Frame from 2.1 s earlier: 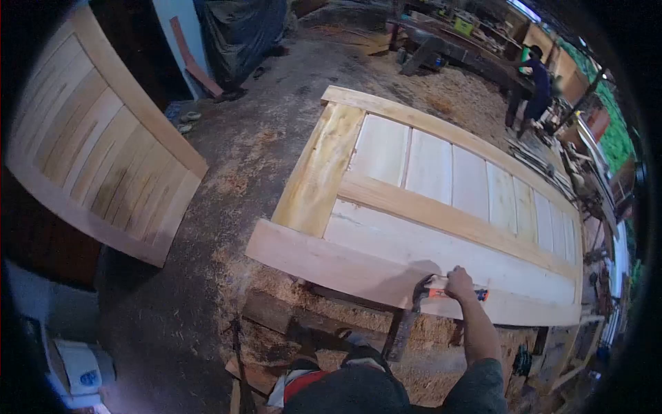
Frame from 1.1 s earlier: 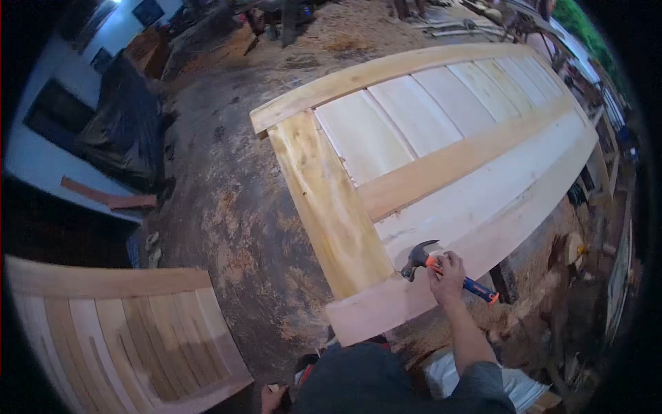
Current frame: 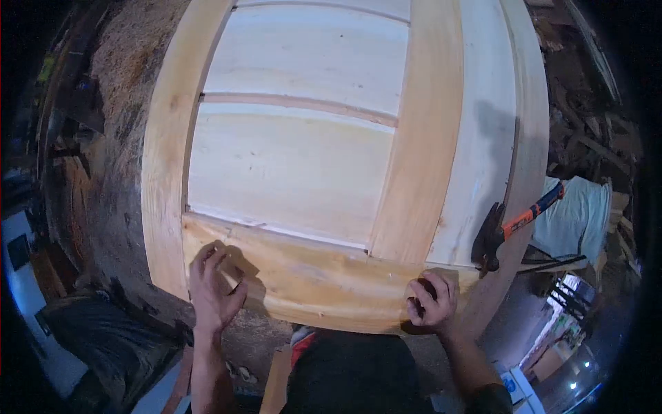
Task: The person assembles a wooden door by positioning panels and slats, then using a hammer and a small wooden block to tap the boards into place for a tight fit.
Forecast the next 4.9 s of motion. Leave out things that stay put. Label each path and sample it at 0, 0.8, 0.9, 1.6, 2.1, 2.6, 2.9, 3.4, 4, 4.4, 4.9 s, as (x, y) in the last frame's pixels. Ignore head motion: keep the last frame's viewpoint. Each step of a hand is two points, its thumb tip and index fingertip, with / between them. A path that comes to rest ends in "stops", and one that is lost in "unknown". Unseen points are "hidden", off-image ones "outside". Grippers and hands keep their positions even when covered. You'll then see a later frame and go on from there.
claw hammer with orange and blue handle: (514, 225) (514, 225) (514, 225) (514, 225) (514, 225) (514, 225) (514, 225) (516, 215) (509, 221) (507, 244) (542, 191)
rectangular wooden block: (228, 271) (227, 275) (229, 273) (214, 283) (213, 288) (232, 260) (237, 259) (322, 287) (405, 298) (402, 300) (407, 252)
small wooden peg: hidden (392, 273) (367, 276) hidden hidden (415, 276) stops
left hand: (241, 280)/(220, 254) (247, 276)/(224, 253) (249, 274)/(226, 251) (203, 241)/(192, 219) (212, 282)/(199, 246) (256, 284)/(218, 244) (254, 266)/(218, 249) (339, 295)/(311, 277) (422, 298)/(401, 296) (420, 298)/(399, 303) (439, 243)/(398, 249)
right hand: (410, 302)/(412, 286) (394, 287)/(407, 263) (370, 283)/(381, 259) (356, 280)/(365, 255) (349, 281)/(365, 255) (490, 260)/(511, 232) (494, 253)/(516, 225) (498, 251)/(511, 227) (530, 238)/(533, 224) (524, 273)/(514, 257) (562, 216)/(553, 200)

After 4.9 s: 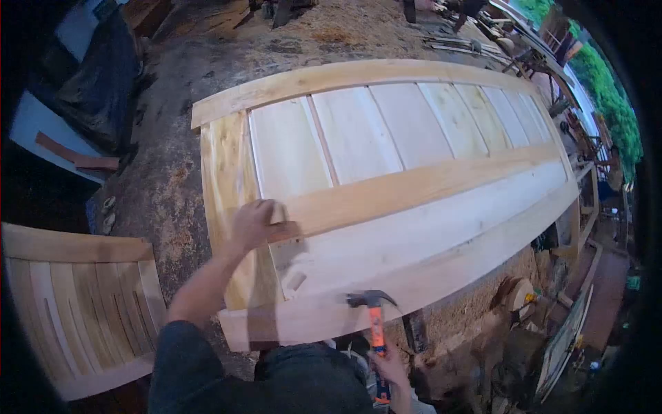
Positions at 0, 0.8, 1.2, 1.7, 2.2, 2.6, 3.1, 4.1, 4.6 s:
claw hammer with orange and blue handle: (378, 336) (439, 191) (451, 184) (549, 173) (487, 179) (427, 205) (462, 204) (456, 201) (398, 209)
rectangular wooden block: (274, 214) (369, 171) (366, 173) (364, 176) (367, 174) (366, 174) (363, 175) (367, 175) (357, 177)
left hand: (286, 227)/(273, 204) (383, 173)/(365, 158) (381, 176)/(364, 159) (377, 177)/(365, 158) (380, 176)/(364, 159) (381, 180)/(366, 162) (384, 177)/(369, 158) (379, 177)/(366, 159) (376, 171)/(362, 152)
right hand: (368, 352)/(374, 339) (426, 207)/(429, 201) (438, 195)/(440, 193) (515, 181)/(518, 180) (481, 195)/(483, 188) (422, 227)/(421, 223) (452, 203)/(454, 199) (451, 216)/(453, 209) (426, 227)/(429, 227)

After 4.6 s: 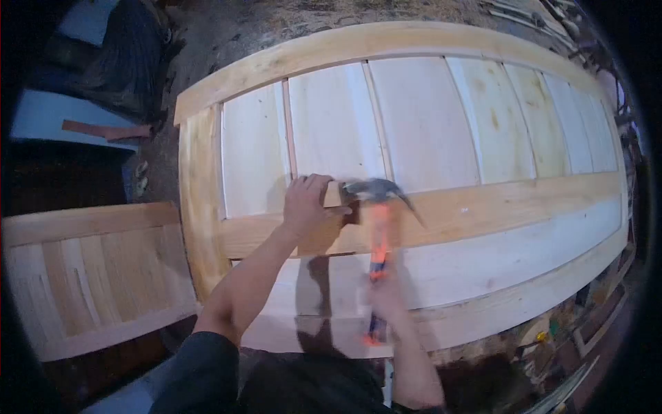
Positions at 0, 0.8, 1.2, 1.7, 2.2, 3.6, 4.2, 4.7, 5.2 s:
claw hammer with orange and blue handle: (380, 243) (457, 251) stops
rectangular wooden block: (333, 194) (342, 302) (342, 302) (342, 302) (342, 302) (335, 292) (336, 288) (328, 298) (336, 268)
left hand: (344, 200)/(327, 172) (298, 291)/(292, 265) (229, 241)/(220, 247) (236, 228)/(219, 211) (228, 123)/(211, 113) (229, 266)/(224, 243) (242, 307)/(237, 288) (292, 331)/(282, 306) (312, 318)/(299, 291)
right hand: (405, 282)/(411, 280) (363, 269)/(385, 245) (368, 265)/(391, 244) (359, 263)/(390, 243) (360, 264)/(388, 243) (315, 314)/(323, 286) (324, 313)/(336, 290) (322, 327)/(335, 303) (339, 296)/(355, 273)

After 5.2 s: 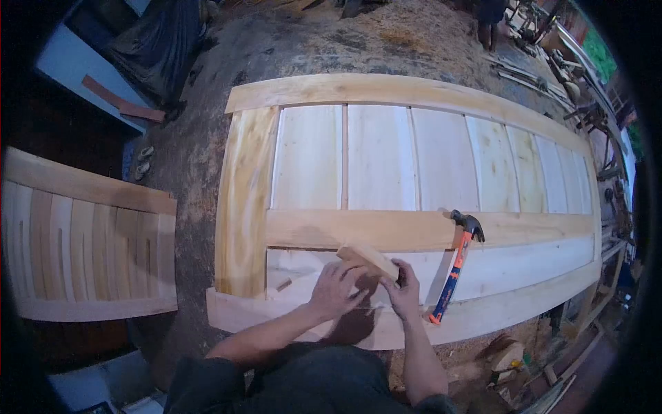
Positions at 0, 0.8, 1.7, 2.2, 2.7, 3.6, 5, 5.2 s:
claw hammer with orange and blue handle: (459, 258) (459, 259) (565, 274) (553, 266) (536, 262) (430, 259) (487, 239) (479, 260)
rectangular wooden block: (368, 262) (377, 202) (376, 204) (376, 205) (376, 203) (410, 252) (458, 203) (459, 228)
left hand: (363, 292)/(363, 264) (386, 213)/(381, 192) (384, 212)/(375, 190) (385, 214)/(378, 191) (386, 214)/(379, 191) (402, 251)/(405, 237) (454, 212)/(449, 193) (447, 237)/(450, 215)
right hand: (382, 277)/(394, 260) (446, 275)/(454, 270) (553, 267)/(548, 272) (539, 268)/(537, 267) (522, 270)/(523, 271) (415, 277)/(420, 273) (477, 259)/(482, 252) (464, 280)/(470, 277)

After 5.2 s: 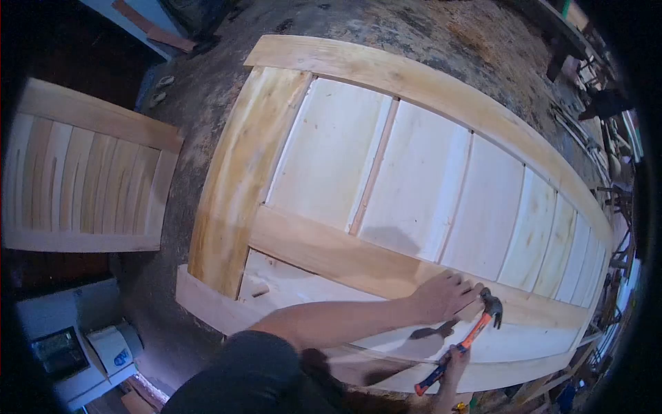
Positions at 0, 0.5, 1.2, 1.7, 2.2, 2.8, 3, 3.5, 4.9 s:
claw hammer with orange and blue handle: (473, 334) (468, 336) (536, 363) (431, 375) (407, 376) (450, 390) (471, 386) (472, 385) (541, 329)
rectangular wooden block: (471, 306) (407, 248) (400, 246) (390, 305) (357, 316) (369, 339) (370, 340) (375, 336) (530, 288)
left hand: (455, 317)/(470, 294) (404, 266)/(408, 234) (398, 263)/(400, 233) (382, 318)/(390, 289) (358, 326)/(368, 297) (372, 350)/(374, 318) (374, 350)/(374, 320) (383, 347)/(378, 321) (524, 298)/(527, 277)
right hand: (449, 347)/(456, 345) (449, 347)/(455, 344) (530, 353)/(526, 356) (410, 382)/(417, 378) (393, 378)/(399, 375) (436, 398)/(439, 393) (457, 395)/(459, 390) (460, 393)/(464, 388) (527, 344)/(528, 343)

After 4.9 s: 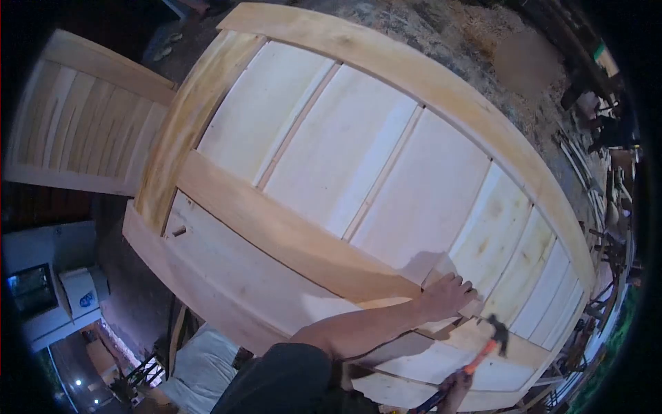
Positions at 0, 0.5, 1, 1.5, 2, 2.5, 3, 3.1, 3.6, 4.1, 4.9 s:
claw hammer with orange and blue handle: (478, 360) (507, 381) (502, 383) (458, 358) (437, 350) (395, 328) (450, 368) (465, 373) (478, 363) (462, 357) (498, 389)
rectangular wooden block: (469, 306) (466, 306) (466, 304) (450, 284) (393, 264) (391, 266) (448, 307) (472, 313) (467, 306) (468, 307) (512, 330)
left hand: (457, 315)/(467, 291) (455, 317)/(467, 292) (457, 317)/(465, 293) (435, 299)/(443, 273) (390, 282)/(395, 252) (389, 281)/(396, 251) (442, 318)/(455, 292) (462, 324)/(471, 300) (459, 318)/(465, 293) (456, 316)/(463, 293) (505, 342)/(509, 322)
right hand: (457, 371)/(459, 371) (496, 378)/(493, 383) (492, 380)/(491, 382) (443, 360)/(444, 361) (416, 349)/(421, 349) (381, 344)/(392, 342) (432, 376)/(440, 372) (449, 378)/(454, 375) (457, 374)/(464, 369) (445, 366)/(450, 366) (485, 392)/(489, 389)

